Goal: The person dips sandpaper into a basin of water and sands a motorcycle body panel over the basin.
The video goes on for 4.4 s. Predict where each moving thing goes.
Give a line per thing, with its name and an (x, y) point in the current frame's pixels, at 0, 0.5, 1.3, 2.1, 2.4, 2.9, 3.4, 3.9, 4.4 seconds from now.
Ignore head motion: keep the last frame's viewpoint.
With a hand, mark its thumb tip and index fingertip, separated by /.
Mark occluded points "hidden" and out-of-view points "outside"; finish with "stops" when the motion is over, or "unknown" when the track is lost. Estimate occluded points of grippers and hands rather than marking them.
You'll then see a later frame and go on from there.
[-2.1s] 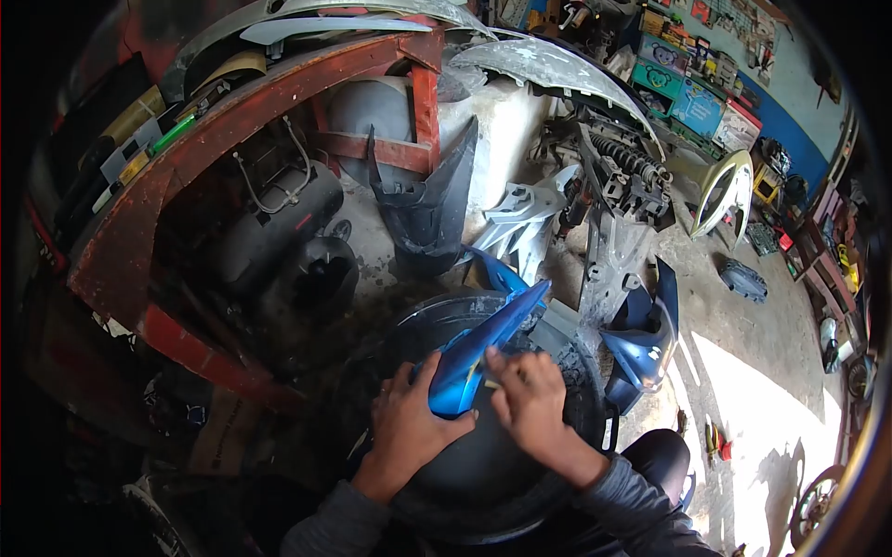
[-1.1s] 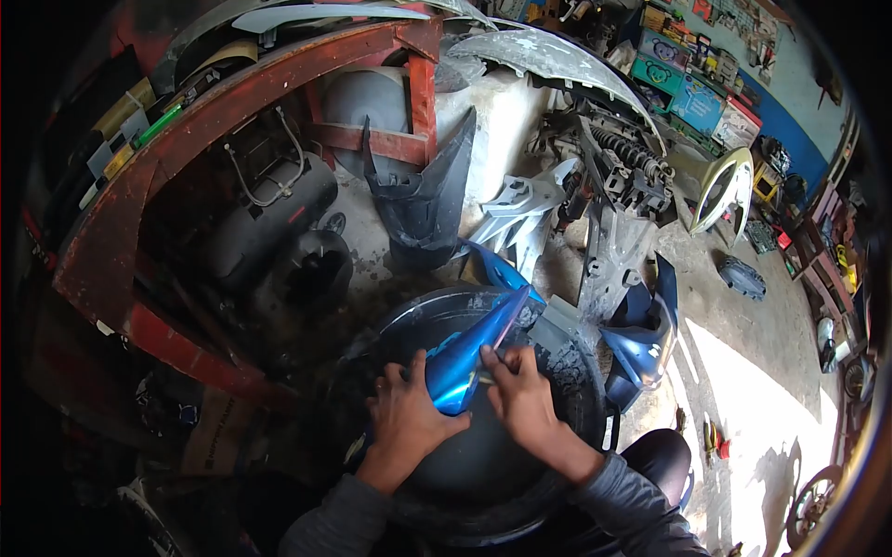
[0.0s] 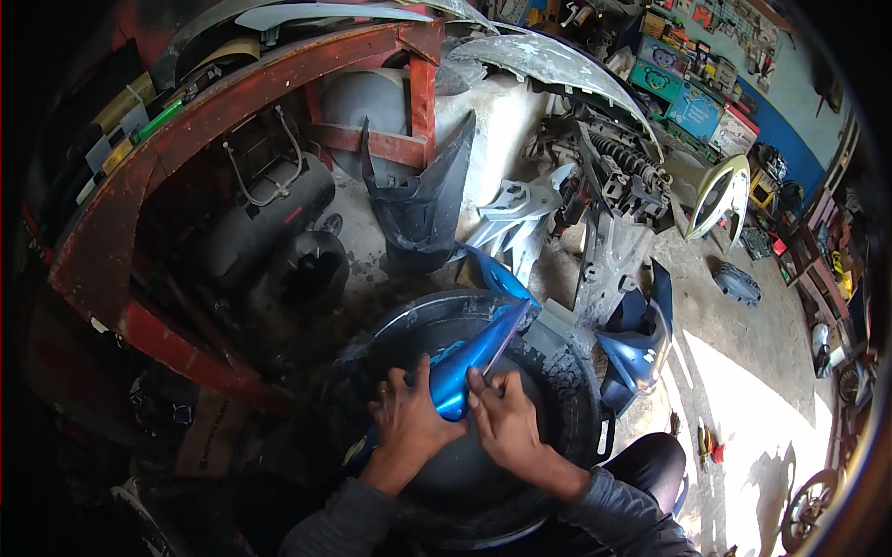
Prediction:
small gray sandpaper piece: (493, 389) (495, 386) (500, 373) (500, 369) (494, 378) stops
right hand: (477, 393)/(475, 369) (476, 393)/(473, 370) (484, 381)/(480, 356) (485, 376)/(480, 353) (480, 389)/(474, 365) (480, 386)/(474, 365) (477, 396)/(473, 371) stops

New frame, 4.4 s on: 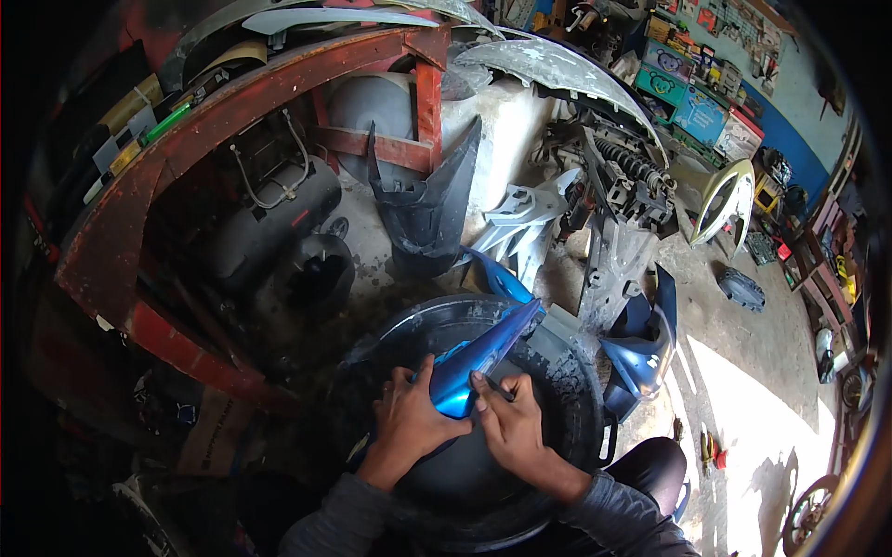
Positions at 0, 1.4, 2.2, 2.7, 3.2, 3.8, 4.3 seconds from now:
small gray sandpaper piece: (499, 389) (497, 382) (496, 387) (491, 389) (489, 386) (499, 414) (497, 392)
right hand: (481, 400)/(475, 376) (481, 393)/(477, 367) (478, 400)/(471, 378) (477, 399)/(470, 378) (478, 396)/(469, 377) (496, 395)/(494, 400) (499, 374)/(489, 358)

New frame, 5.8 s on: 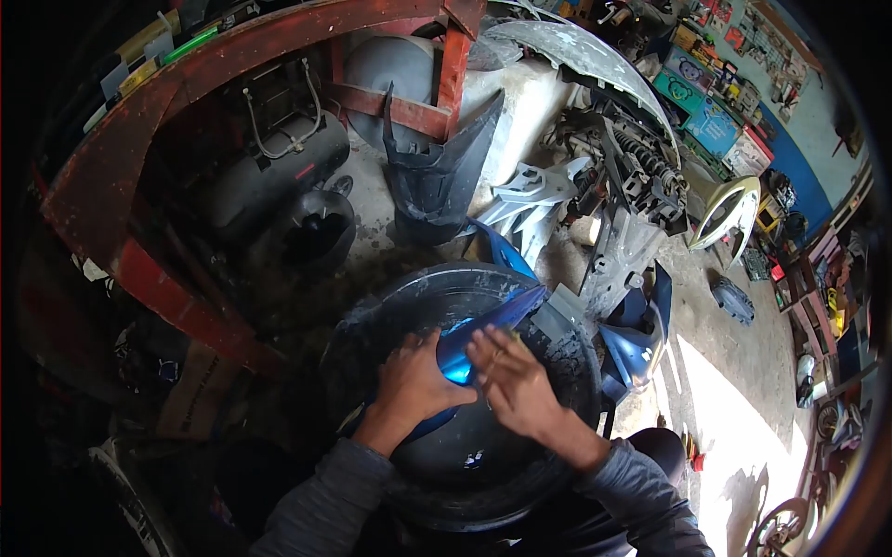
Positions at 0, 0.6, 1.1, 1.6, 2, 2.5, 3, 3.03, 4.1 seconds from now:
right hand: (486, 373)/(471, 344) (492, 362)/(478, 333) (495, 360)/(486, 325) (499, 356)/(495, 322) (488, 381)/(479, 346) (485, 380)/(477, 346) (491, 379)/(480, 345) stops

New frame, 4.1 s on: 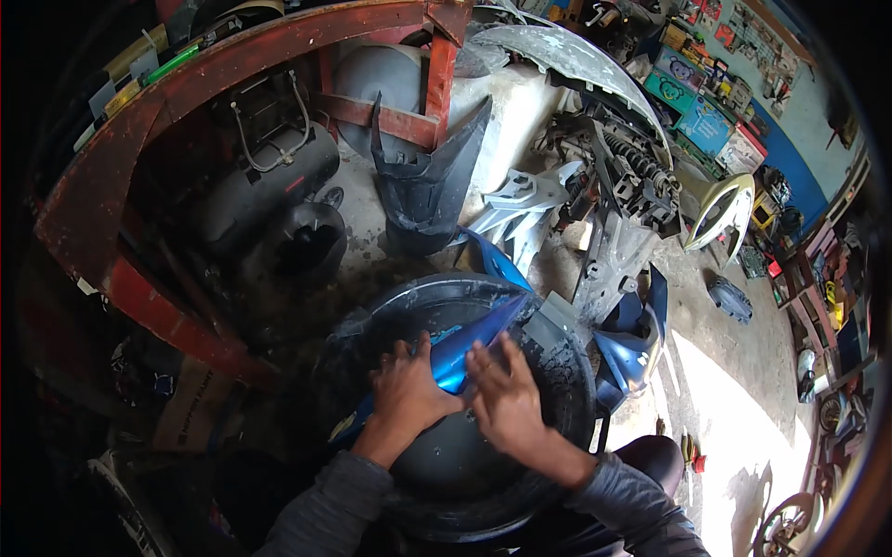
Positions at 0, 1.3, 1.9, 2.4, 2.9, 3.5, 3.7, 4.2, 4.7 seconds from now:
right hand: (477, 390)/(472, 354) (477, 373)/(466, 346) (475, 388)/(465, 357) (475, 387)/(463, 358) (478, 376)/(468, 345) (476, 382)/(465, 353) (485, 364)/(479, 334) (486, 367)/(479, 337) (483, 374)/(476, 345)

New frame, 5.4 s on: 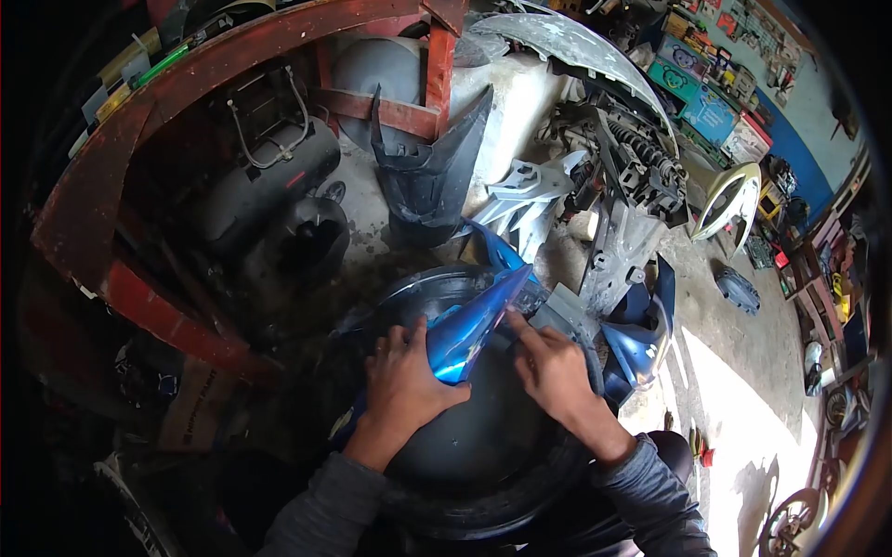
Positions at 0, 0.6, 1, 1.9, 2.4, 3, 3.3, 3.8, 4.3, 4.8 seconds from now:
glossy blue pointed motorcycle body panel: (456, 338) (457, 331) (457, 329) (461, 330) (455, 329) (464, 336) (467, 344) stops
small gray sandpaper piece: hidden hidden hidden hidden (510, 343) (509, 355) (514, 360) stops
left hand: (459, 387)/(418, 315) (459, 381)/(419, 309) (463, 378)/(416, 305) (466, 381)/(422, 306) (462, 373)/(414, 301) (476, 383)/(435, 325) (479, 392)/(444, 334) stops
right hand: (523, 354)/(517, 307) (500, 389)/(468, 346) (511, 363)/(499, 315) (508, 377)/(483, 335) (504, 341)/(510, 314) (493, 336)/(506, 343) (497, 347)/(509, 350) stops

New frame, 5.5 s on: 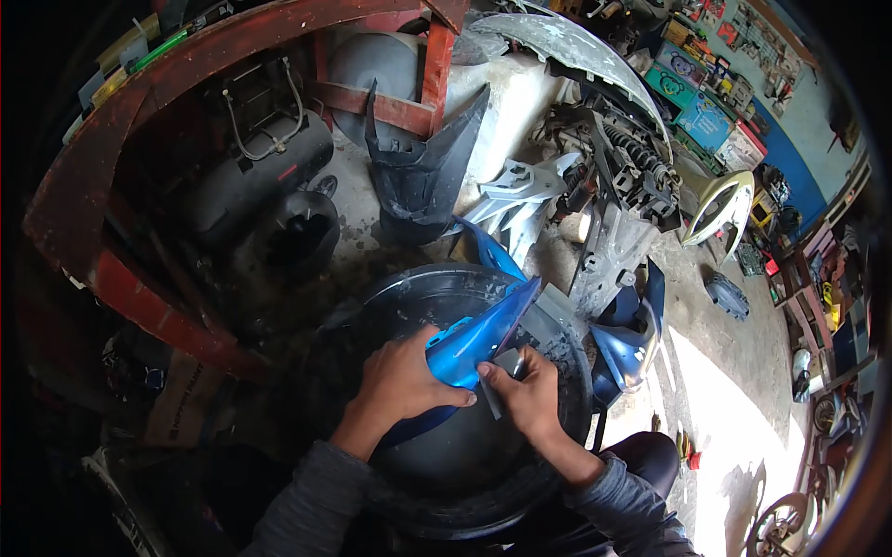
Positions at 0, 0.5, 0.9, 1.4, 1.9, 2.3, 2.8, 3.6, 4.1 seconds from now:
glossy blue pointed motorcycle body panel: (461, 350) (459, 349) (459, 349) (460, 351) (457, 348) (457, 354) (458, 354) (456, 344) (442, 336)
small gray sandpaper piece: (500, 376) (503, 366) (504, 365) (501, 375) (501, 367) (498, 369) (501, 366) (518, 348) (492, 387)
left hand: (467, 395)/(436, 331) (468, 396)/(436, 332) (467, 398)/(435, 335) (468, 398)/(436, 332) (463, 393)/(430, 330) (463, 399)/(438, 346) (467, 402)/(439, 344) (463, 391)/(433, 328) (452, 380)/(422, 322)
right hand: (481, 357)/(491, 358) (483, 347)/(499, 359) (482, 349)/(496, 358) (483, 355)/(498, 363) (479, 357)/(491, 359) (477, 355)/(493, 347) (478, 353)/(494, 345) (493, 339)/(507, 317) (491, 387)/(466, 342)

